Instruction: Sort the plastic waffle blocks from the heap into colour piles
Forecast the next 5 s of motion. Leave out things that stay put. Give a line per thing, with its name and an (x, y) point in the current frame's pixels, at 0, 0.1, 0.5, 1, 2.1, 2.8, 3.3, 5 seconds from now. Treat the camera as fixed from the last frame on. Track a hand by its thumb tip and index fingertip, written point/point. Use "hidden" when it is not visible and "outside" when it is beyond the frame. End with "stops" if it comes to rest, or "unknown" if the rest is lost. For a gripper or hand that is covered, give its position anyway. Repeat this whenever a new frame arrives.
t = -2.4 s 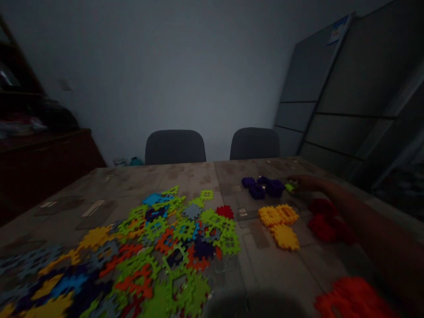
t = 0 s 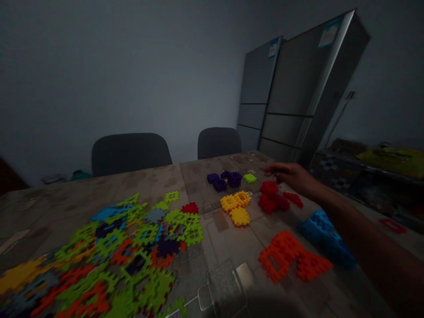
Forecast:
stack of solid green waffle blocks: hidden hidden hidden (153, 292) (176, 285) (173, 306) (172, 307) (185, 300)
solid green square waffle block: hidden hidden hidden (118, 314) hidden (128, 316) hidden hidden
right hand: (275, 176)/(264, 172) (276, 174)/(264, 167) (259, 208)/(247, 209) (213, 271)/(200, 276) (187, 273)/(187, 246) (185, 266)/(178, 264) outside/(159, 296) (197, 311)/(169, 289)

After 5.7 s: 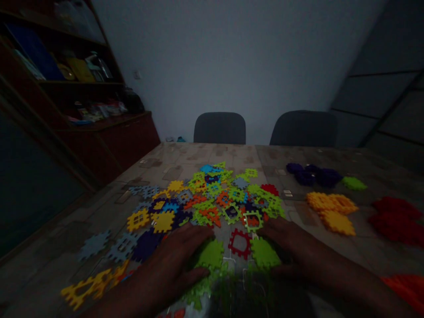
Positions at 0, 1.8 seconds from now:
left hand: (198, 267)/(215, 235) (232, 261)/(242, 244)

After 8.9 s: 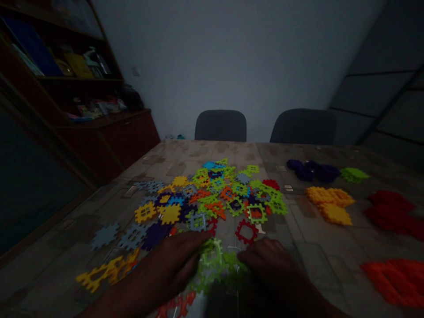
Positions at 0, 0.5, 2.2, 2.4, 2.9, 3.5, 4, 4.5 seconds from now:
left hand: (194, 253)/(213, 238) (201, 247)/(212, 234) (195, 234)/(198, 223) (197, 236)/(203, 226) (215, 261)/(222, 244) (218, 273)/(223, 241) (205, 249)/(215, 231) (208, 261)/(225, 244)
right hand: (248, 285)/(239, 263) (257, 260)/(246, 257) (235, 243)/(222, 228) (248, 259)/(235, 254) (266, 283)/(251, 273) (267, 306)/(254, 279) (263, 293)/(260, 284) (274, 267)/(257, 254)

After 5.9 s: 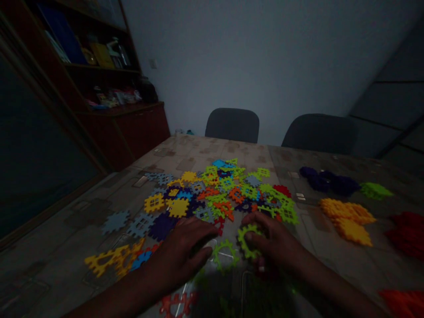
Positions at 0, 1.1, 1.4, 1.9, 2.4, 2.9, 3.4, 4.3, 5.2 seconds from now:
green square frame block: (250, 241) (233, 248) (237, 241) (235, 247) (231, 250) (234, 254) (234, 250) hidden hidden
green arch-hole frame block: (225, 256) (225, 256) (225, 256) (225, 256) (225, 256) (225, 256) (225, 256) (224, 255) (242, 253)
left hand: (211, 246)/(219, 232) (199, 231)/(209, 218) (204, 238)/(216, 228) (208, 242)/(219, 231) (205, 236)/(217, 229) (200, 231)/(213, 225) (183, 210)/(192, 205) (186, 212)/(194, 208) (228, 267)/(242, 235)
right hand: (243, 234)/(244, 228) (238, 259)/(229, 239) (243, 242)/(234, 243) (242, 240)/(230, 238) (236, 238)/(230, 242) (253, 262)/(236, 243) (240, 266)/(227, 227) (223, 269)/(215, 245) (268, 227)/(265, 207)

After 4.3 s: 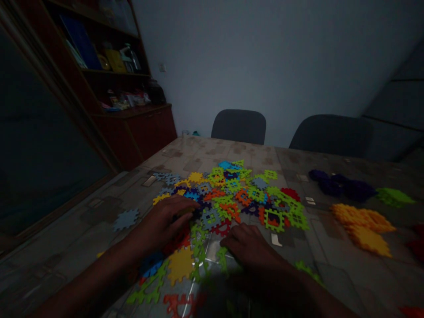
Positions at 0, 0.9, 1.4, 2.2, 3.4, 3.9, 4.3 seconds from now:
green square frame block: (274, 220) (273, 219) (275, 233) (249, 253) (246, 257) stops
green arch-hole frame block: (230, 258) (249, 257) (249, 257) hidden hidden hidden hidden
grey window waffle block: (210, 218) (210, 218) (210, 218) (208, 219) (189, 259) stops
left hand: (193, 213)/(200, 209) (235, 270)/(249, 238) (230, 272)/(249, 239) (199, 213)/(205, 201) (206, 187)/(212, 183) (215, 180)/(216, 177) (203, 193)/(210, 188)
right hand: (229, 271)/(221, 247) (276, 231)/(273, 211) (286, 247)/(267, 224) (258, 276)/(240, 238) (258, 266)/(235, 241) (256, 269)/(237, 243) (258, 271)/(235, 242)

